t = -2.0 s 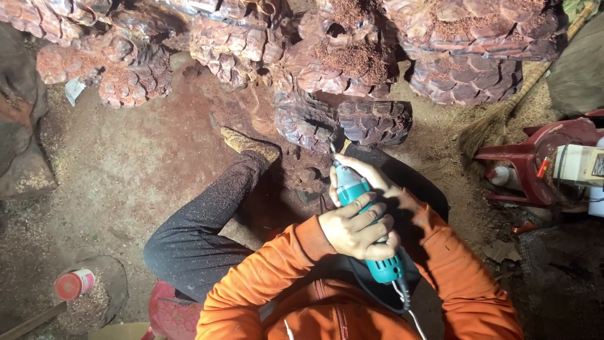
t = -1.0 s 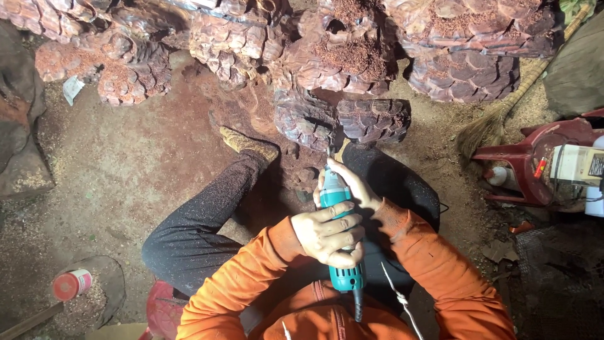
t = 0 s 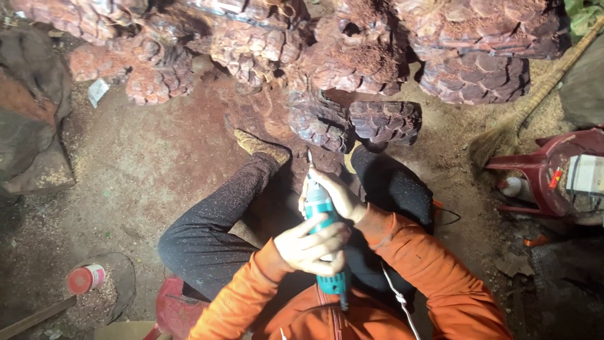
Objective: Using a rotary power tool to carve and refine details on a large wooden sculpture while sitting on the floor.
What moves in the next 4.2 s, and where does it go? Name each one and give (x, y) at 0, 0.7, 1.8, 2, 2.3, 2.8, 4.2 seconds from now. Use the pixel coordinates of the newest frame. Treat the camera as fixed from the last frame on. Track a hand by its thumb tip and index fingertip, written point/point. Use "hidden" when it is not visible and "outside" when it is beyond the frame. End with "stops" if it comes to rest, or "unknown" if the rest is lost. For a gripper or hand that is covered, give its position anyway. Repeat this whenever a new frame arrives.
teal rotary power tool: (323, 229) (312, 221) (315, 214) (315, 212) stops
left hand: (340, 251)/(346, 254) (315, 242)/(309, 192) (329, 239)/(317, 193) (332, 237)/(320, 192) (320, 233)/(311, 190) (323, 235)/(309, 193) (330, 234)/(313, 192)
right hand: (310, 172)/(306, 195) (337, 167)/(327, 179) (333, 166)/(330, 184) (333, 162)/(328, 183) (332, 162)/(328, 182) (326, 165)/(326, 185) (321, 160)/(324, 181)

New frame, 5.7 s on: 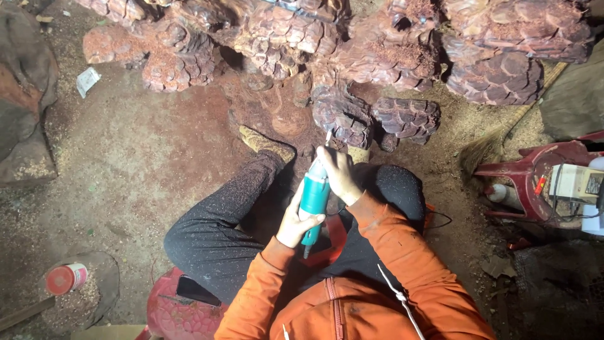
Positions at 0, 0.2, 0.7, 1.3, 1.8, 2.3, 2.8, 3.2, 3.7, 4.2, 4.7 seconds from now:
teal rotary power tool: (314, 196) (313, 194) (317, 199) (327, 202) (332, 204) (329, 200) (324, 199) (316, 203) (313, 199) stops
left hand: (331, 222)/(310, 181) (328, 219)/(308, 178) (333, 223)/(312, 184) (348, 226)/(323, 185) (355, 226)/(326, 190) (345, 224)/(321, 185) (340, 221)/(314, 184) (336, 226)/(314, 183) (333, 221)/(311, 179) (328, 220)/(309, 179) (324, 220)/(306, 180)
right hand: (319, 150)/(320, 169) (317, 147)/(318, 166) (322, 153)/(323, 171) (334, 158)/(329, 176) (332, 160)/(332, 178) (330, 160)/(333, 176) (323, 156)/(323, 172) (331, 158)/(326, 176) (325, 150)/(321, 170) stops

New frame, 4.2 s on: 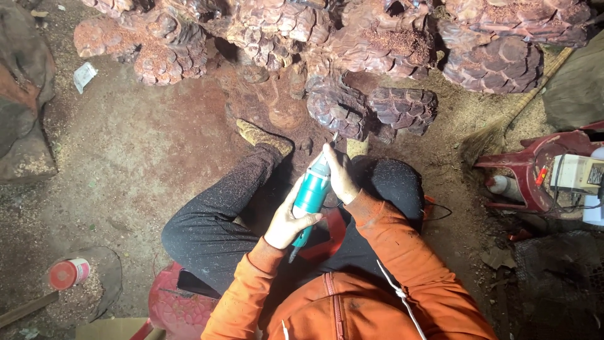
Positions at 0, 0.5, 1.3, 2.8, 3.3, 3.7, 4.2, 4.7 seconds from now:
teal rotary power tool: (311, 195) (309, 193) (304, 190) (308, 182) (319, 180) (322, 182) (330, 186) (335, 187)
left hand: (328, 217)/(308, 176) (323, 217)/(305, 177) (323, 214)/(300, 174) (320, 206)/(304, 166) (332, 204)/(313, 166) (339, 205)/(317, 167) (350, 207)/(325, 170) (357, 207)/(330, 171)
right hand: (324, 146)/(320, 164) (320, 146)/(317, 167) (312, 143)/(309, 162) (320, 135)/(316, 147) (320, 131)/(327, 135) (318, 132)/(324, 135) (323, 142)/(324, 157) (331, 142)/(329, 158)

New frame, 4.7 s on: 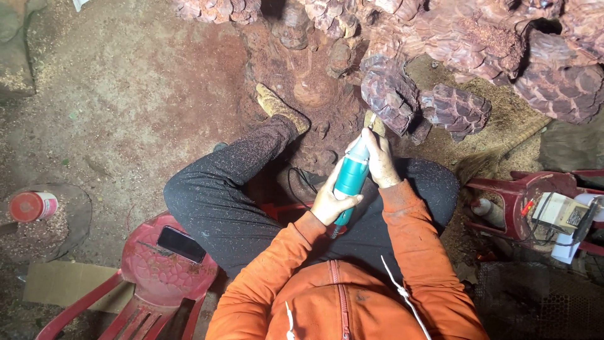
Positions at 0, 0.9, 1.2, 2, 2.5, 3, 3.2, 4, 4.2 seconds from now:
left hand: (368, 200)/(348, 158) (359, 201)/(343, 158) (359, 197)/(345, 155) (357, 194)/(336, 154) (354, 196)/(334, 155) (356, 196)/(337, 155) (359, 203)/(341, 160) (364, 209)/(342, 165) (366, 208)/(344, 163)

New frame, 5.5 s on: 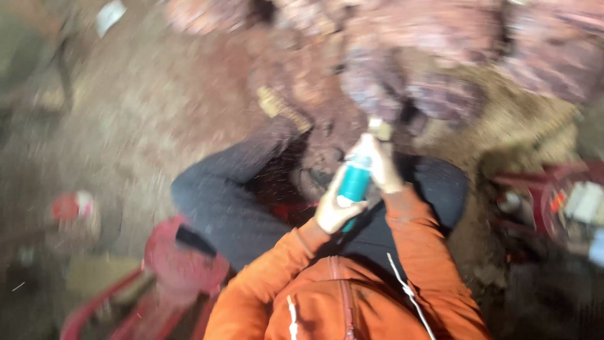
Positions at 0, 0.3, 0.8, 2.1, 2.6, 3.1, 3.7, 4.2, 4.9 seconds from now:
teal rotary power tool: (355, 182) (364, 170) (366, 173) (378, 166) (383, 176) (374, 181) (368, 185) stops
red plastic chair with backrest: (175, 279) (175, 279) (175, 279) outside (219, 283) (217, 297) (219, 287) stops
left hand: (376, 207)/(350, 164) (369, 201)/(348, 157) (371, 206)/(352, 159) (145, 313)/(127, 320) (240, 297)/(228, 291) (149, 270)/(144, 278) (382, 207)/(359, 162) (382, 203)/(368, 161) (378, 203)/(363, 164)
right hand: (364, 133)/(359, 144) (379, 125)/(369, 135) (390, 123)/(371, 138) (405, 110)/(389, 119) (392, 124)/(386, 133) (394, 127)/(371, 149) (382, 137)/(369, 153) (389, 135)/(373, 147) (385, 135)/(374, 150)

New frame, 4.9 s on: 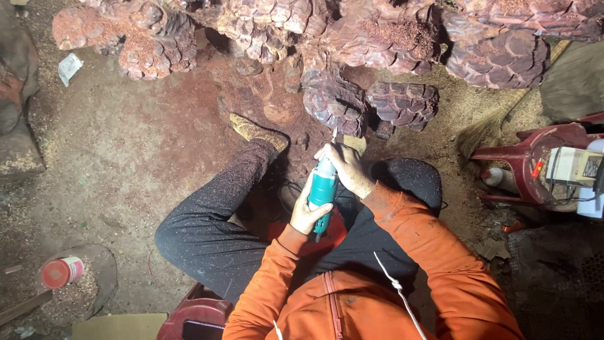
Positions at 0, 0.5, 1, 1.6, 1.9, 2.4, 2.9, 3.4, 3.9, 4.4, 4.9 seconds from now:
teal rotary power tool: (323, 190) (322, 188) (330, 184) (328, 183) (329, 185) (335, 188) (331, 186) (328, 186) (326, 186) (328, 185) (321, 176)
left hand: (337, 207)/(317, 172) (339, 207)/(316, 171) (347, 202)/(326, 170) (349, 199)/(326, 167) (347, 201)/(326, 170) (352, 206)/(331, 173) (347, 204)/(326, 171) (345, 202)/(323, 170) (345, 201)/(323, 169) (345, 202)/(324, 168) (338, 192)/(311, 155)
right hand: (323, 144)/(320, 159) (320, 151)/(322, 162) (328, 151)/(330, 159) (324, 149)/(328, 160) (326, 151)/(330, 159) (334, 152)/(334, 163) (329, 151)/(330, 161) (326, 150)/(327, 161) (323, 148)/(325, 158) (327, 148)/(328, 157) (319, 136)/(319, 143)

